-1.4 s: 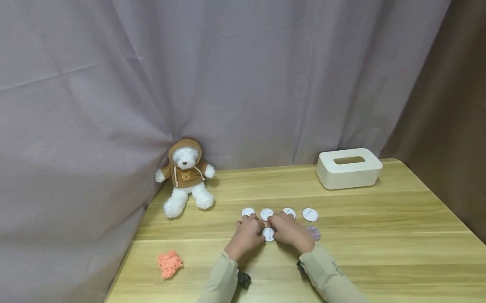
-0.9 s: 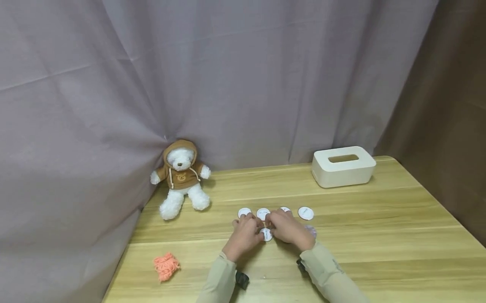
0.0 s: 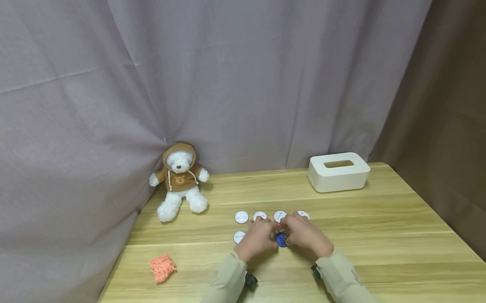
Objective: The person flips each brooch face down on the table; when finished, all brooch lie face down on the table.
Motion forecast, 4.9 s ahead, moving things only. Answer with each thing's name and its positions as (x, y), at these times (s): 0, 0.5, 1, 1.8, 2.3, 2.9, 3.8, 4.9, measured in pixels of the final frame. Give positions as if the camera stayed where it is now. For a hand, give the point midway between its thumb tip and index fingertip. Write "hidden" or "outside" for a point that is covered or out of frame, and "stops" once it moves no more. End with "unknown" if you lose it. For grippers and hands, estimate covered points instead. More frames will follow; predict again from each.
left hand: (285, 238) (285, 241) (284, 241) (284, 234) (283, 234) (285, 237) (300, 231) (307, 239)
right hand: (293, 237) (295, 239) (295, 240) (296, 233) (295, 229) (296, 232) (304, 227) (315, 239)

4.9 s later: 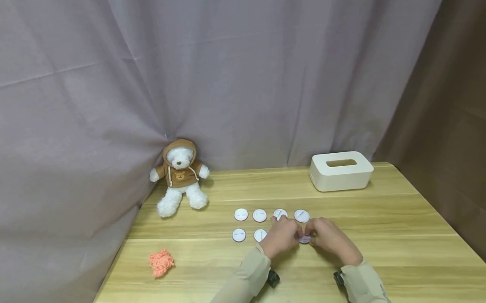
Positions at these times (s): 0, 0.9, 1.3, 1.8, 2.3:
left hand: (306, 238) (306, 229) (305, 227) (306, 232) (305, 236)

